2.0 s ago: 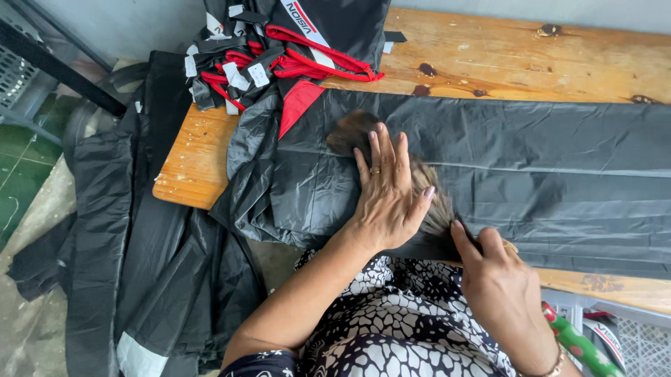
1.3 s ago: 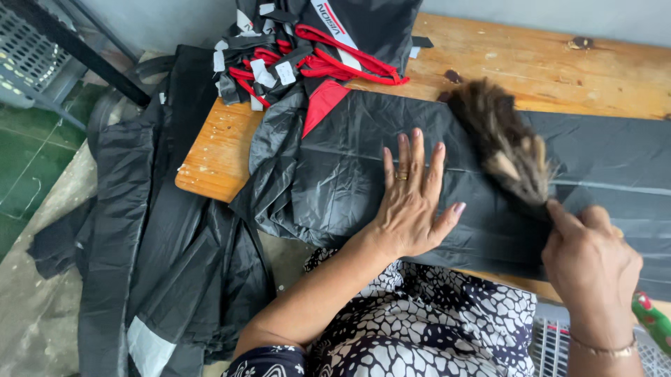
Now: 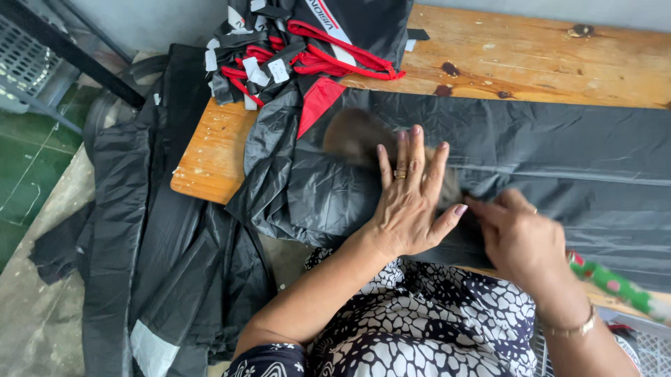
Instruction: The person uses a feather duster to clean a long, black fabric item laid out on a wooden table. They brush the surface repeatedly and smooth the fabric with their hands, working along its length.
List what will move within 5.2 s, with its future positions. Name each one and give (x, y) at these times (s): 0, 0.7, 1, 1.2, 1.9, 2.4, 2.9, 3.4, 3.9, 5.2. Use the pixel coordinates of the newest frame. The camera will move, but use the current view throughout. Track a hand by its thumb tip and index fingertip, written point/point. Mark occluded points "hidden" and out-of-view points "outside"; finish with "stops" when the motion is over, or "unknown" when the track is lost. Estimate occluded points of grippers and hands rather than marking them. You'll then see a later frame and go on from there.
feather duster with green handle: (453, 192) (470, 197) (652, 176) (495, 192) (458, 217) (476, 203) (540, 193) (493, 208) (473, 209) (533, 207)
long black fabric with red patch: (482, 181) (482, 181) (482, 181) (482, 181) (482, 181) (482, 181) (482, 181) (482, 181) (482, 181) (466, 205)
left hand: (465, 208)/(443, 143) (437, 200)/(413, 158) (437, 200)/(414, 153) (438, 194)/(397, 137) (445, 200)/(410, 143) (442, 201)/(407, 144) (433, 189)/(397, 133) (430, 203)/(394, 136) (442, 206)/(407, 141) (442, 225)/(421, 175)
right hand: (486, 220)/(467, 198) (504, 240)/(494, 208) outside/(669, 193) (525, 231)/(512, 205) (488, 256)/(476, 226) (513, 239)/(494, 215) (565, 222)/(557, 230) (521, 233)/(515, 222) (511, 237)/(495, 221) (569, 253)/(561, 225)

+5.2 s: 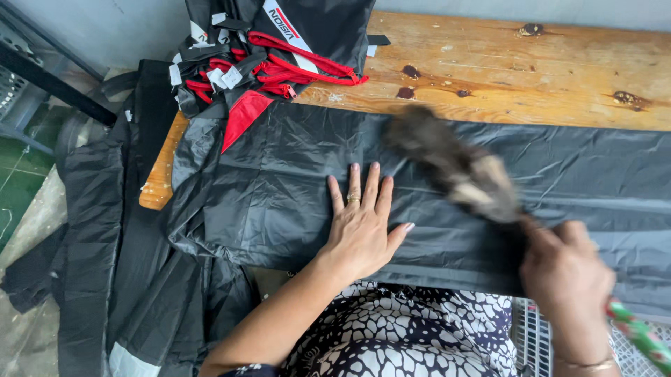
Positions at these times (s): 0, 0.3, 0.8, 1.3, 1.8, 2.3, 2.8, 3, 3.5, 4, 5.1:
feather duster with green handle: (499, 201) (530, 198) (598, 191) (506, 197) (457, 194) (653, 195) (647, 183) (631, 181) (655, 187) (471, 199) (570, 202)
long black fabric with red patch: (435, 203) (426, 211) (425, 203) (427, 200) (425, 200) (419, 199) stops
left hand: (411, 224)/(389, 176) (395, 224)/(373, 186) (393, 203)/(385, 161) (393, 205)/(383, 162) (432, 165)/(416, 121) (450, 168)/(433, 125) (446, 167)/(423, 125) (425, 140)/(404, 117) (409, 131)/(392, 114) (397, 103)/(370, 84) (392, 148)/(368, 124)
right hand: (535, 243)/(525, 217) (554, 240)/(550, 218) (619, 234)/(612, 213) (540, 237)/(526, 215) (497, 235)/(472, 201) (654, 261)/(652, 203) (653, 235)/(646, 200) (635, 234)/(631, 192) (660, 229)/(655, 195) (508, 244)/(491, 210) (603, 257)/(589, 228)

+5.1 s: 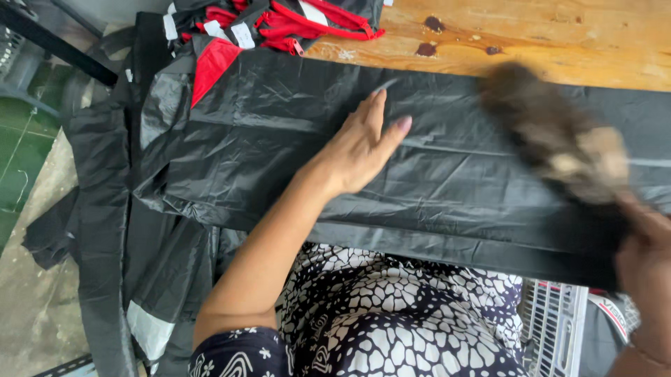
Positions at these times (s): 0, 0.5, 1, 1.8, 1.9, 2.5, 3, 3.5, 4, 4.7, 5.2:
feather duster with green handle: (600, 178) (502, 184) (521, 165) (492, 163) (455, 176) (453, 183) (435, 190) (467, 153) (544, 26) (502, 59) (502, 59)
left hand: (406, 114)/(380, 86) (364, 112)/(362, 82) (357, 119)/(356, 79) (366, 126)/(357, 80) (370, 128)/(358, 80) (411, 156)/(379, 96) (410, 178)/(380, 93) (414, 167)/(390, 97) (418, 172)/(399, 122) (417, 184)/(407, 130) (415, 191)/(409, 133)
right hand: (628, 238)/(617, 207) (554, 228)/(533, 196) (551, 213)/(537, 181) (523, 206)/(509, 179) (496, 216)/(478, 187) (492, 228)/(482, 194) (485, 219)/(461, 190) (519, 195)/(495, 164) (599, 51)/(581, 25) (398, 193)/(418, 124) (522, 203)/(545, 150)

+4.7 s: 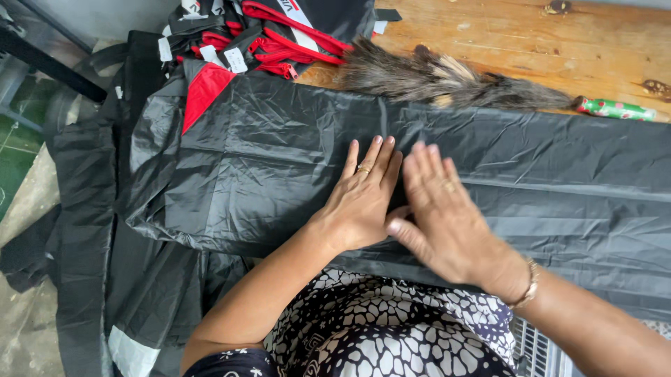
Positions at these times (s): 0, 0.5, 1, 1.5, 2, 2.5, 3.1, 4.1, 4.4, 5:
long black fabric with red patch: (417, 191) (417, 191) (417, 191) (417, 191) (417, 191) (417, 191) (455, 202) (470, 201) stops
left hand: (410, 209)/(400, 155) (408, 215)/(401, 159) (411, 215)/(399, 159) (403, 207)/(379, 154) (405, 204)/(380, 151) (402, 205)/(379, 152) (429, 215)/(428, 161) (399, 212)/(395, 166) (399, 213)/(395, 166) (394, 209)/(396, 170)
right hand: (393, 219)/(410, 152) (511, 227)/(531, 176) (532, 209)/(578, 165) (396, 184)/(410, 140) (529, 161)/(567, 130) (422, 173)/(431, 130) (441, 220)/(448, 176) (482, 230)/(526, 188) (411, 251)/(426, 195) (396, 230)/(412, 180)

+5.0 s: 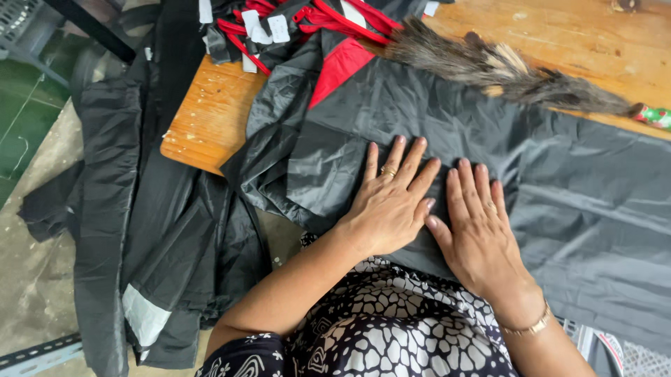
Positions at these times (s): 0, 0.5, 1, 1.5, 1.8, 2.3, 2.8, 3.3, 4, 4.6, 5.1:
long black fabric with red patch: (508, 201) (519, 208) (515, 203) (520, 209) stops
left hand: (430, 200)/(437, 161) (421, 198)/(414, 151) (491, 194)/(468, 141) (450, 152)/(406, 109) (520, 181)/(481, 129) (456, 132)/(411, 92) (485, 149)/(454, 105) (507, 165)/(477, 117) (427, 129)/(407, 88) (430, 122)/(411, 91) (432, 124)/(414, 88)
right hand: (430, 221)/(453, 173) (499, 227)/(511, 175) (455, 191)/(464, 143) (445, 185)/(466, 139) (452, 193)/(465, 143) (444, 185)/(465, 138) (445, 186)/(464, 140) (446, 190)/(462, 142) (448, 158)/(462, 113) (444, 143)/(469, 106) (580, 171)/(628, 145)

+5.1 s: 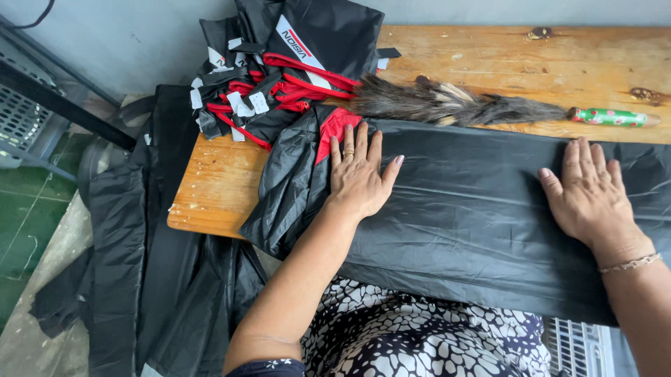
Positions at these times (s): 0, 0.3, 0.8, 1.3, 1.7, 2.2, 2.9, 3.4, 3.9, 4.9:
right hand: (538, 174)/(572, 144) (455, 183)/(481, 139) (433, 174)/(452, 138) (578, 169)/(624, 146) (396, 226)/(413, 174) (531, 210)/(573, 176) (453, 174)/(464, 138) (493, 195)/(529, 154) (508, 224)/(521, 179) (508, 242)/(510, 206)

